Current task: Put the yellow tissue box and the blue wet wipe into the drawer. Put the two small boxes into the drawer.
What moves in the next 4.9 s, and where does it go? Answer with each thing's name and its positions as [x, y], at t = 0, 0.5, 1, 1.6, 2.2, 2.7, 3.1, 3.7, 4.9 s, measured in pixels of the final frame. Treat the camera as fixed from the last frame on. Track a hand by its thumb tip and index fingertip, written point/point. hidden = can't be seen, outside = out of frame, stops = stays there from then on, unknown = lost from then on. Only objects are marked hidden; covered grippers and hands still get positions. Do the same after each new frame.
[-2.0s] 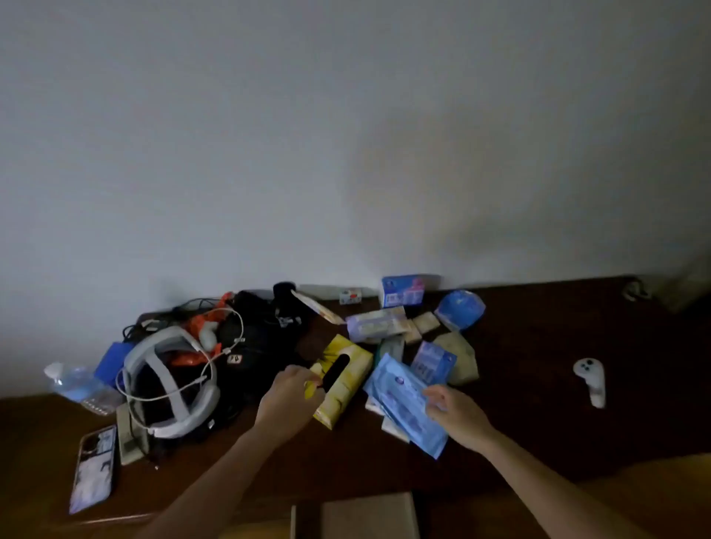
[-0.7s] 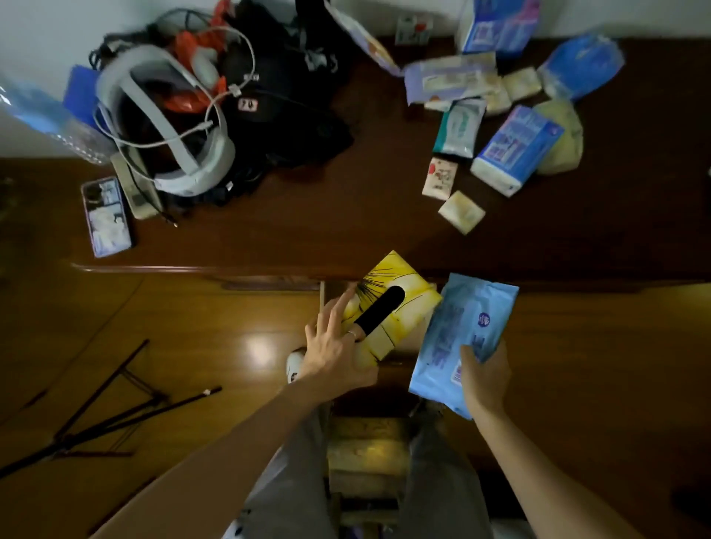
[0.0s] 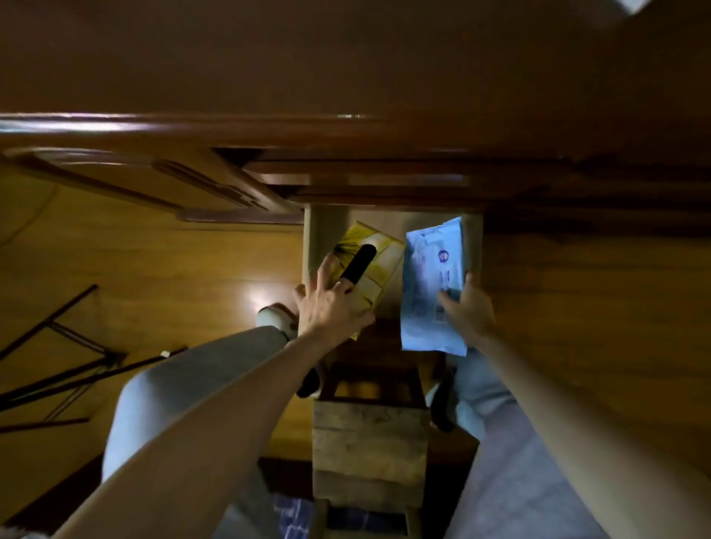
yellow tissue box: [364, 267] [369, 237] [347, 275] [336, 284] stops
large light blue wet wipes pack: [433, 287] [418, 247] [425, 259] [416, 262] [381, 270] [422, 270] [383, 272] [384, 272] hidden
left hand: [370, 318]/[348, 290] [377, 272]/[356, 257] [365, 295]/[341, 284] [345, 299]/[324, 313] [374, 270]/[352, 245] [353, 290]/[344, 257] [354, 301]/[346, 261] [355, 301]/[348, 258] outside
right hand: [438, 293]/[453, 285] [422, 252]/[431, 240] [431, 268]/[438, 259] [420, 274]/[426, 265] [398, 282]/[397, 269] [426, 270]/[431, 265] [387, 296]/[389, 281] [395, 296]/[376, 257] outside

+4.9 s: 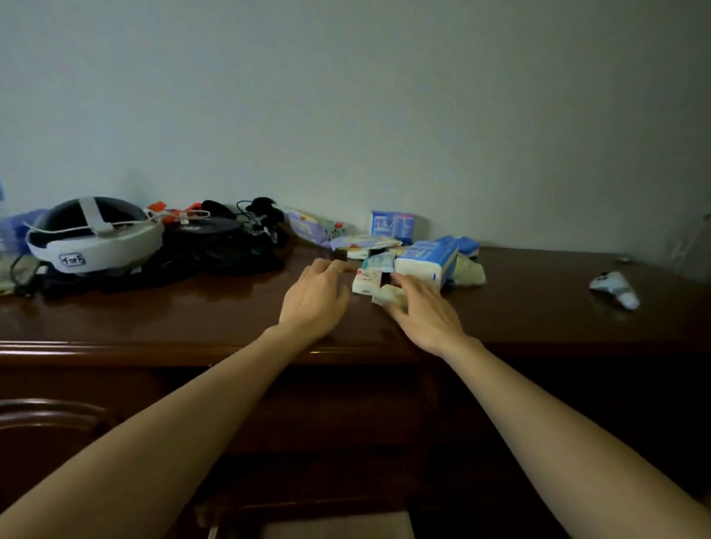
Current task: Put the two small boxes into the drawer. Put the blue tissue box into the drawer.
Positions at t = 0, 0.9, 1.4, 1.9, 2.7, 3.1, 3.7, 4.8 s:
small white and red tissue packet: [366, 282] [339, 488] outside outside outside stops
small pale yellow tissue packet: [390, 296] [405, 488] outside outside outside stops
blue soft tissue pack: [427, 263] [427, 263] [427, 263] [427, 263] [427, 263] [427, 263] [416, 261] [332, 515]
left hand: [342, 286]/[349, 266] [344, 517]/[341, 487] outside outside outside [336, 521]/[351, 508] [333, 308]/[308, 306] [289, 474]/[296, 437]
right hand: [386, 302]/[392, 279] [397, 508]/[422, 473] outside outside outside [395, 522]/[384, 511] [396, 266]/[427, 248] [382, 446]/[339, 471]

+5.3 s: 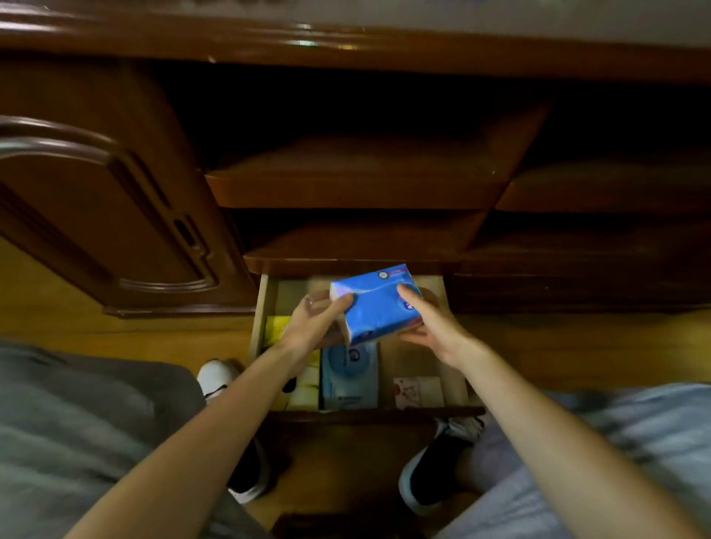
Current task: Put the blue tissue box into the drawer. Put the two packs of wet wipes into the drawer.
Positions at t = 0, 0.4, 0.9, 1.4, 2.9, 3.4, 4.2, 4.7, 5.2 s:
blue soft tissue pack: [377, 303] [406, 329] [366, 306] [299, 296] [294, 293] stops
teal and white wet wipes pack: outside outside outside outside outside outside outside [388, 155] [314, 307]
lavender wet wipes pack: outside outside outside outside outside outside outside [385, 111] [328, 309]
left hand: [349, 294]/[337, 295] [395, 363]/[387, 357] [303, 341]/[296, 324] [288, 358]/[286, 334] [362, 10]/[370, 9] outside outside [391, 177]/[381, 129] [321, 326]/[317, 319]
right hand: [393, 293]/[397, 293] [408, 322]/[413, 318] [376, 290]/[368, 303] [306, 291]/[318, 281] [483, 56]/[461, 49] outside outside [467, 125]/[482, 123] [370, 329]/[362, 317]

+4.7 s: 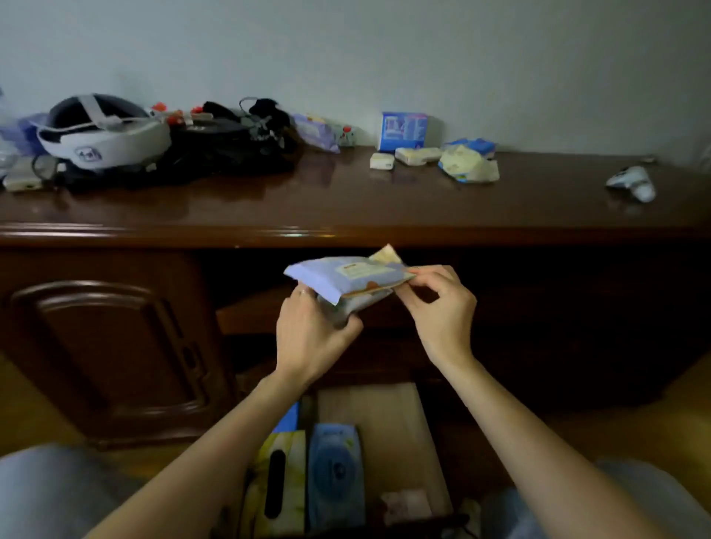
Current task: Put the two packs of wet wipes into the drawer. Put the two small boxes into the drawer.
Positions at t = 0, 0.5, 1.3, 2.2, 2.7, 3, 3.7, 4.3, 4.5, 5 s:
teal and white wet wipes pack: [347, 308] [301, 417] [274, 456] [327, 481] [330, 468] stops
lavender wet wipes pack: [347, 276] [314, 419] [328, 478] [330, 444] stops
small pale yellow tissue packet: [382, 161] [382, 161] [382, 161] [382, 161] [382, 161] [382, 161] [387, 157] [388, 216] [380, 264] [334, 334]
small pale yellow tissue packet: [411, 157] [411, 157] [411, 157] [411, 157] [411, 157] [411, 157] [399, 155] [411, 212] [415, 256] [391, 331]
left hand: [353, 314]/[345, 285] [306, 436]/[302, 431] [272, 449]/[265, 451] [304, 506]/[293, 498] [343, 330]/[348, 328] [380, 170]/[384, 163] [387, 162]/[383, 159] [380, 241]/[382, 194] [390, 279]/[363, 231] [350, 330]/[338, 333]
right hand: [397, 281]/[406, 279] [350, 436]/[342, 425] [344, 467]/[352, 490] [348, 504]/[341, 476] [381, 344]/[368, 336] [427, 193]/[419, 187] [396, 158]/[406, 151] [406, 227]/[415, 196] [420, 259]/[418, 229] [381, 323]/[383, 323]

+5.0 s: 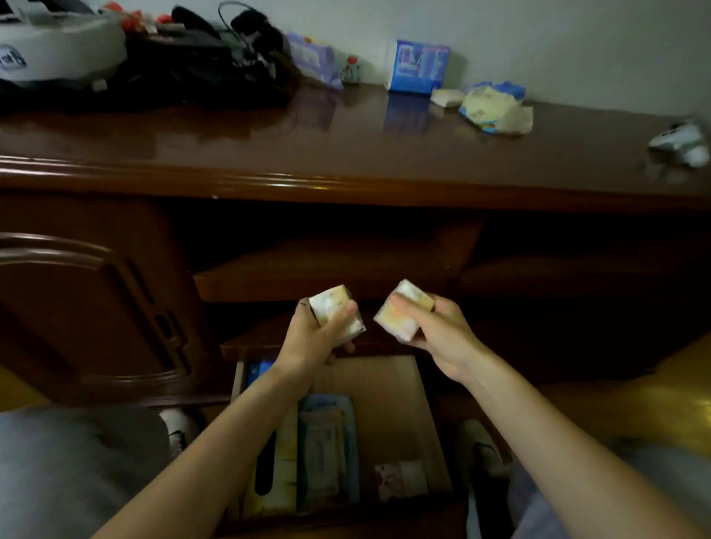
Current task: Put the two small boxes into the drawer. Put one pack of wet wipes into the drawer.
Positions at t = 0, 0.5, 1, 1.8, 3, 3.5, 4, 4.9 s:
small pale yellow tissue packet: [337, 312] [362, 407] [377, 431] [378, 442] stops
small pale yellow tissue packet: [404, 310] [416, 405] [400, 425] [401, 440] stops
crumpled pale yellow wipes pack: [497, 110] [497, 110] [497, 110] [497, 110] [497, 110] [487, 98] [402, 139] [319, 388]
left hand: [354, 306]/[339, 308] [365, 407]/[360, 395] [369, 425]/[368, 415] [367, 431]/[365, 414] [397, 152]/[407, 150] [404, 140]/[381, 127] [399, 146]/[388, 93] [308, 388]/[301, 393]
right hand: [391, 299]/[391, 298] [417, 406]/[415, 385] [409, 423]/[406, 415] [411, 430]/[405, 417] [484, 204]/[473, 186] [469, 127]/[475, 125] [440, 100]/[427, 107] [335, 368]/[339, 348]

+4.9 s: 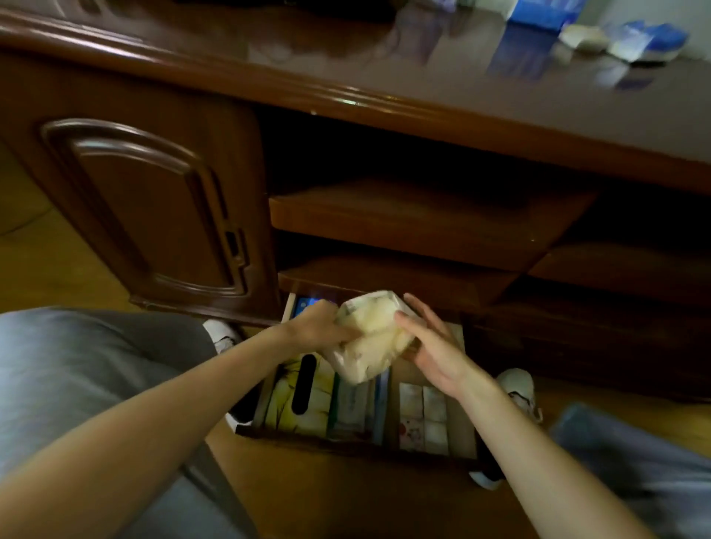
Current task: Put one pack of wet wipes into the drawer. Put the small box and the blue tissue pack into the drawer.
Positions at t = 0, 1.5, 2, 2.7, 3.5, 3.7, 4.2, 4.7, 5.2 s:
crumpled pale yellow wipes pack: [369, 335] [358, 318] [418, 338] [422, 338] [425, 418] [426, 417] [453, 441] hidden hidden
left hand: [362, 331]/[354, 334] [312, 377]/[309, 356] [341, 385]/[335, 362] [336, 388]/[335, 358] [342, 384]/[336, 360] [343, 383]/[339, 357] [417, 258]/[427, 243] [484, 58]/[490, 50] outside
right hand: [394, 319]/[397, 301] [367, 328]/[368, 317] [418, 359]/[428, 355] [437, 362]/[430, 349] [418, 430]/[412, 383] [417, 430]/[415, 378] [491, 285]/[484, 264] [578, 75]/[578, 98] [557, 31]/outside

